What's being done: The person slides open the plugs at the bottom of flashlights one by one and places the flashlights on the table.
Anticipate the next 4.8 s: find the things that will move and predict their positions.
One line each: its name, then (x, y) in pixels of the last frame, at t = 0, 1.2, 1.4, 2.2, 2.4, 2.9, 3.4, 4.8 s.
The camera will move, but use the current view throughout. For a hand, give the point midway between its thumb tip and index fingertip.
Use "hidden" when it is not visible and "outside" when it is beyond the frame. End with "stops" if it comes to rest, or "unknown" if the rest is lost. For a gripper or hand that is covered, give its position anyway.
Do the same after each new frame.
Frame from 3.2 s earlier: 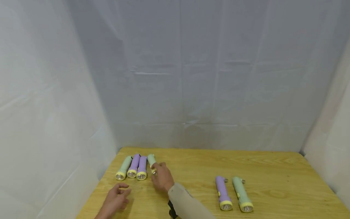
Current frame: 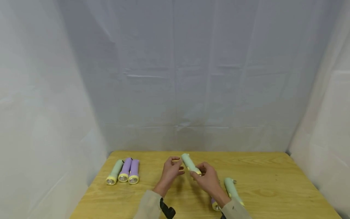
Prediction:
green flashlight with yellow rim: (191, 165) (194, 172) (195, 174) (194, 179) stops
left hand: (176, 157) (184, 158) (185, 160) (184, 165) stops
right hand: (187, 169) (190, 177) (190, 178) (188, 184) stops

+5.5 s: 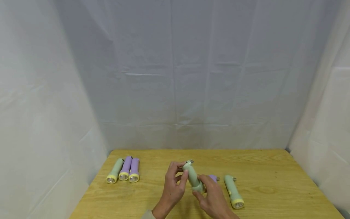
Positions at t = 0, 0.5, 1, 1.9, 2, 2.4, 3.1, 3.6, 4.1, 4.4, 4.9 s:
green flashlight with yellow rim: (194, 177) (193, 177) (193, 177) (196, 180) (196, 181) (195, 184) (196, 187) (198, 188) (199, 189) stops
left hand: (184, 165) (183, 165) (184, 162) (188, 166) (188, 167) (187, 169) (190, 173) (192, 174) (193, 175) stops
right hand: (188, 183) (188, 184) (188, 182) (190, 185) (189, 186) (190, 190) (191, 193) (192, 194) (193, 195) stops

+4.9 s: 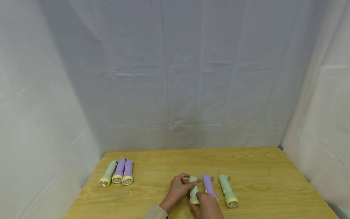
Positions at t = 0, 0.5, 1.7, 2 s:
right hand: (187, 198) (189, 198) (194, 197) (194, 197)

